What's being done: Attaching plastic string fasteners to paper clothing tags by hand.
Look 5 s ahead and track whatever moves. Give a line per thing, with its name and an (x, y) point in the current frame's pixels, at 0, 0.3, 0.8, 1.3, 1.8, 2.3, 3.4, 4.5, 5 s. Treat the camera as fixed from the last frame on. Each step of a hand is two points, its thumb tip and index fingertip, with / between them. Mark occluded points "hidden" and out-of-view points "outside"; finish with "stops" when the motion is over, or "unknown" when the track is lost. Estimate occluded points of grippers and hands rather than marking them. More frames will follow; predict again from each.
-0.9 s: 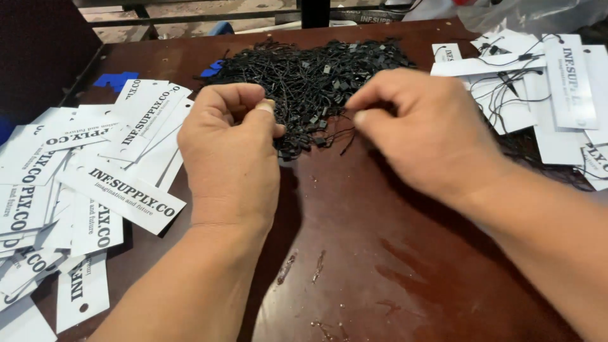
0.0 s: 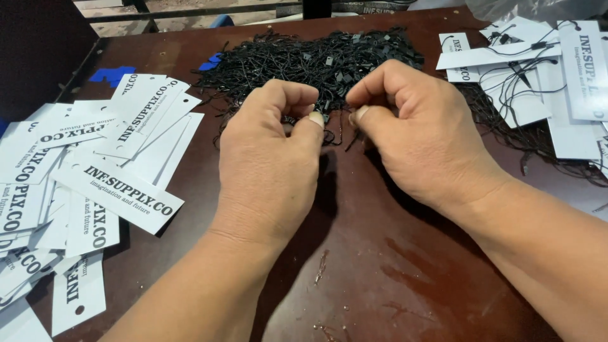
thin string fastener: (323, 116) (340, 127) (347, 119) (313, 105) (328, 111) (342, 117) (364, 111) stops
white printed paper tag: (139, 117) (139, 117) (139, 117) (139, 117) (139, 117) (139, 117) (139, 117) (150, 79) (226, 78)
left hand: (315, 118)/(319, 101) (346, 140)/(354, 71) (341, 123)/(345, 126) (305, 102)/(319, 99) (318, 115)/(328, 109) (336, 117)/(335, 99) (156, 115)/(118, 102) (138, 63)/(123, 52) (216, 84)/(211, 96)
right hand: (361, 112)/(350, 112) (346, 102)/(346, 111) outside/(488, 20) (514, 45)/(504, 46) (504, 60)/(493, 45) (348, 123)/(338, 114) (368, 108)/(372, 127) (364, 112)/(368, 132) (364, 113)/(367, 130)

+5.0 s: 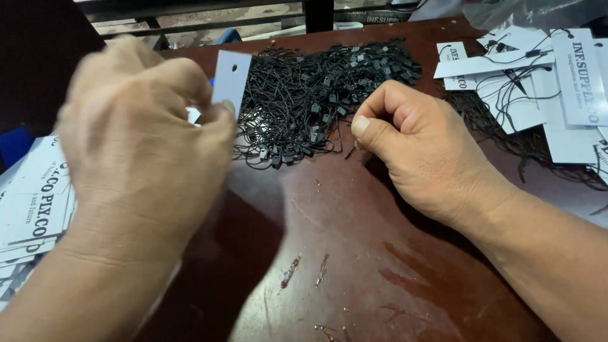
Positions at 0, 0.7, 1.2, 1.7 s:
white printed paper tag: (226, 95) (332, 159) (350, 169) (369, 186)
left hand: (218, 100)/(213, 111) (318, 149)/(344, 148) (356, 134)/(370, 141) (343, 131)/(341, 145)
right hand: (358, 123)/(361, 139) (359, 119)/(361, 136) (363, 126)/(360, 137) (345, 126)/(347, 145)

